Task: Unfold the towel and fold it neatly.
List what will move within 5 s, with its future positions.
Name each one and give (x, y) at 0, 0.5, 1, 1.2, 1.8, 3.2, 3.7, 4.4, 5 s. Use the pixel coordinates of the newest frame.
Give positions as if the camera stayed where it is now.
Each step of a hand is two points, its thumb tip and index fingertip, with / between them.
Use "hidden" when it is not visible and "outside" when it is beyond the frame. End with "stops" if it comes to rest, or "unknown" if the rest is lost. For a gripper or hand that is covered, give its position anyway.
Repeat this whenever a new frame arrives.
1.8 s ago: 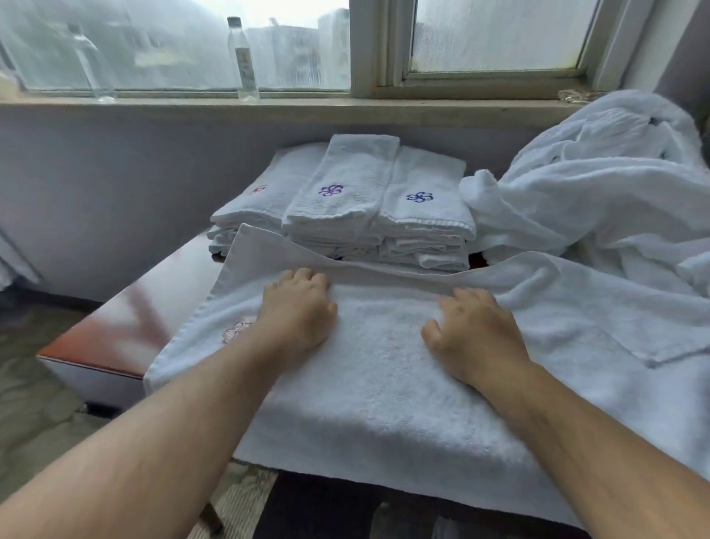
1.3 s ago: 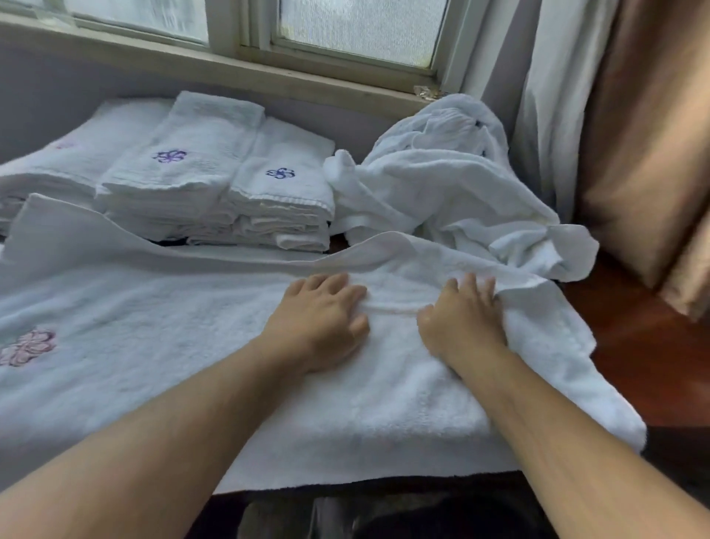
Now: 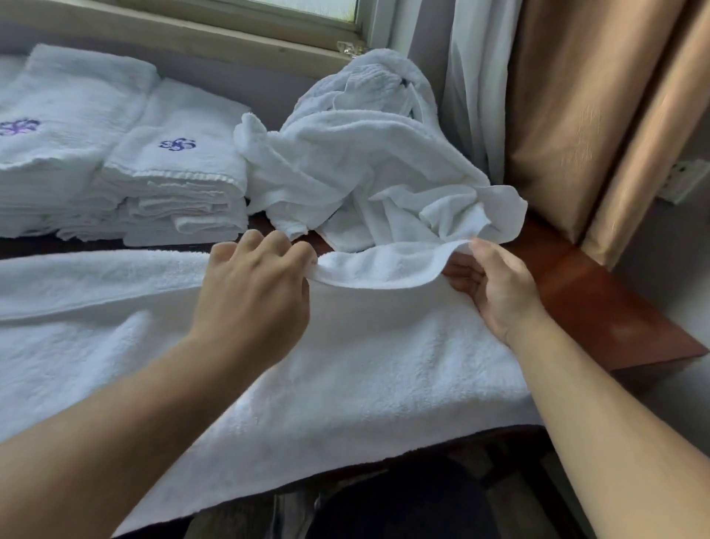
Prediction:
white towel with red flower emblem: (255, 389) (268, 403) (263, 409) (261, 405) (183, 393) (205, 405) (172, 409) (192, 397) (173, 371)
left hand: (292, 267)/(300, 262) (325, 325)/(321, 322) (351, 347)/(327, 337) (354, 346)/(332, 336) (202, 325)/(202, 259) outside outside outside (333, 342)/(325, 292)
right hand: (470, 243)/(452, 247) (505, 275)/(506, 259) (535, 290)/(525, 259) (447, 262)/(446, 249) (347, 289)/(351, 273) (121, 338)/(133, 342) (26, 337)/(69, 357) (99, 343)/(135, 283) (447, 299)/(464, 274)

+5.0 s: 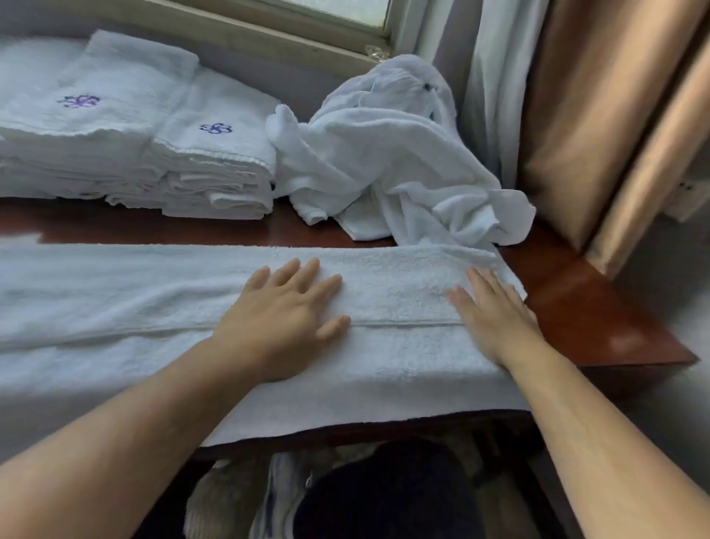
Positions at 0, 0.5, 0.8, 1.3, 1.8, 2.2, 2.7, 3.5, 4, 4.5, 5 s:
white towel with red flower emblem: (200, 328) (198, 344) (191, 349) (199, 341) (215, 285) (265, 313) (259, 310) (226, 300) (226, 297) (164, 275) (150, 295)
left hand: (346, 311)/(341, 270) (380, 428)/(361, 366) (307, 442)/(334, 361) (359, 384)/(350, 362) (389, 268)/(367, 262) (353, 260)/(362, 247) (351, 259)/(340, 260) (47, 344)/(88, 294) outside outside outside
right hand: (452, 287)/(470, 268) (415, 431)/(432, 357) (435, 398)/(436, 350) (455, 346)/(483, 311) (524, 299)/(526, 286) (509, 253)/(510, 254) (431, 248)/(448, 253) (252, 290)/(252, 283) (109, 306)/(102, 299) outside/(41, 306) (81, 223)/(102, 231)

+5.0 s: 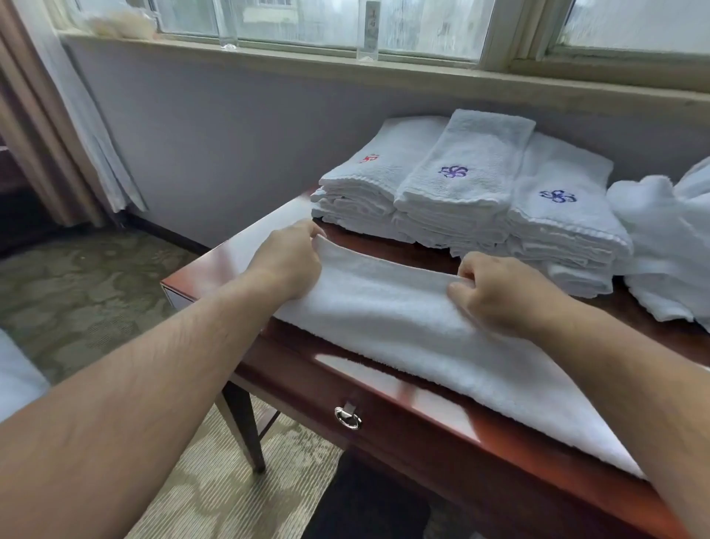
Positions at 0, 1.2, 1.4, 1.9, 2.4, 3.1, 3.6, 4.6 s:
white towel with red flower emblem: (488, 356) (506, 380) (507, 379) (542, 379) (622, 418) (548, 381) (554, 384) (547, 374)
left hand: (314, 239)/(323, 235) (390, 297)/(388, 278) (378, 286)/(378, 274) (403, 316)/(384, 276) (641, 399)/(617, 340) outside outside (345, 290)/(297, 260)
right hand: (453, 279)/(466, 288) (478, 292)/(488, 310) (481, 300)/(490, 311) (556, 327)/(563, 338) (680, 356)/(706, 387) outside outside (431, 318)/(429, 315)

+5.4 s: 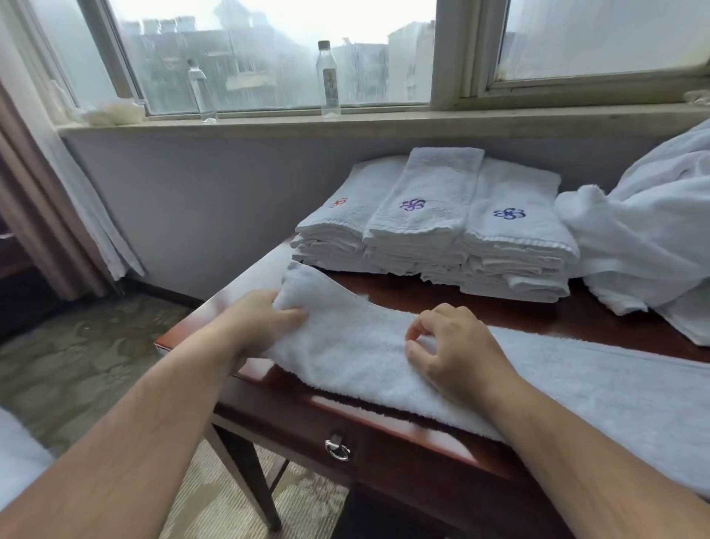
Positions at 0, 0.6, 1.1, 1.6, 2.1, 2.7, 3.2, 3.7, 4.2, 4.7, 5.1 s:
white towel with red flower emblem: (521, 378) (687, 443) outside outside outside outside (479, 257) (353, 167) (354, 181) (353, 195) (357, 193)
left hand: (312, 311)/(307, 309) (690, 268)/(635, 242) (683, 372)/(678, 338) outside (615, 347)/(559, 309) (667, 329)/(704, 189) (417, 131)/(360, 99) (342, 205)/(350, 215) (339, 178)/(342, 193) (327, 189)/(319, 212) (329, 176)/(315, 175)
right hand: (407, 342)/(408, 345) (698, 275)/(624, 332) outside outside outside outside (480, 177)/(477, 180) (378, 91)/(380, 94) (382, 145)/(391, 152) (393, 161)/(404, 175) (397, 150)/(412, 149)

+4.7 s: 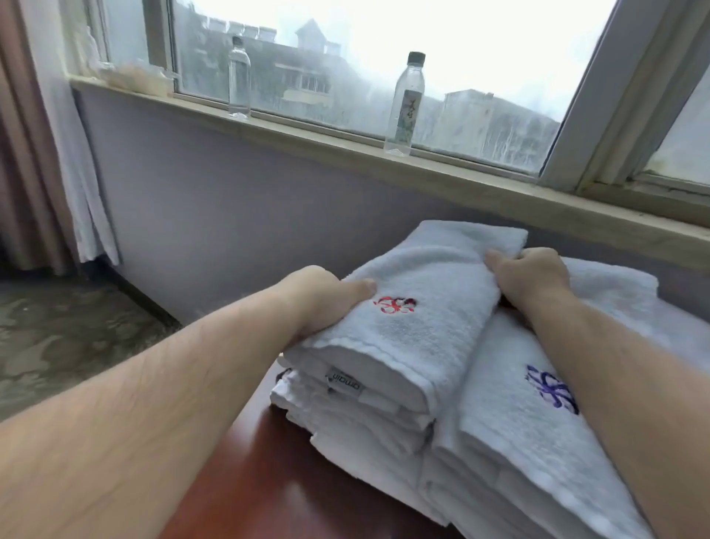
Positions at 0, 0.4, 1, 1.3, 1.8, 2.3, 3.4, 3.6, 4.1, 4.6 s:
white towel with red flower emblem: (416, 300) (425, 301) (431, 297) (427, 295) (425, 294) (431, 308) stops
left hand: (374, 279)/(347, 305) (386, 260)/(360, 246) (466, 344)/(390, 268) (464, 341)/(393, 276) (462, 340)/(388, 278) (656, 537)/(516, 376) unknown
right hand: (486, 250)/(495, 275) (501, 237)/(523, 241) (477, 256)/(478, 247) (472, 256)/(475, 248) (472, 277)/(481, 274) outside unknown

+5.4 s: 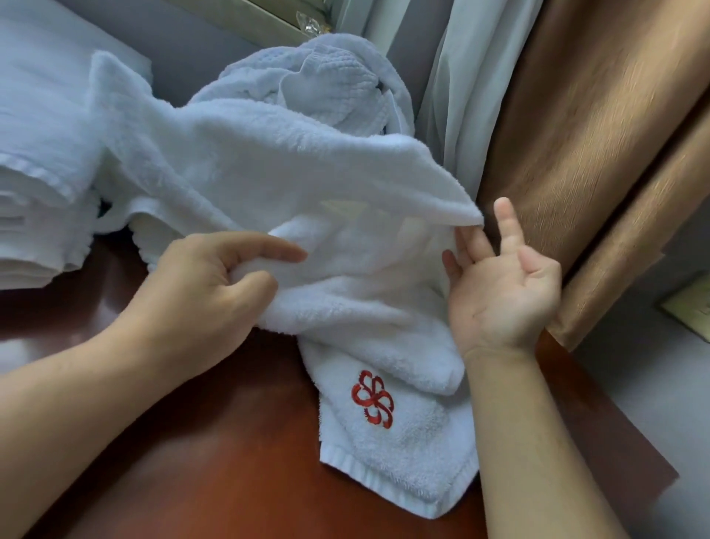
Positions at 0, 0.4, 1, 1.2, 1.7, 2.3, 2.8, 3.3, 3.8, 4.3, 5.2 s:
white towel with tan flower emblem: (305, 211) (294, 203) (375, 239) (461, 273) hidden hidden hidden outside outside outside outside
left hand: (261, 282)/(311, 260) (280, 287)/(286, 196) (257, 206)/(270, 133) (336, 161)/(306, 175) unknown
right hand: (514, 249)/(493, 202) (374, 248)/(384, 217) (568, 270)/(575, 190) (624, 340)/(692, 213) outside/(397, 139) (230, 59)/(283, 103) unknown

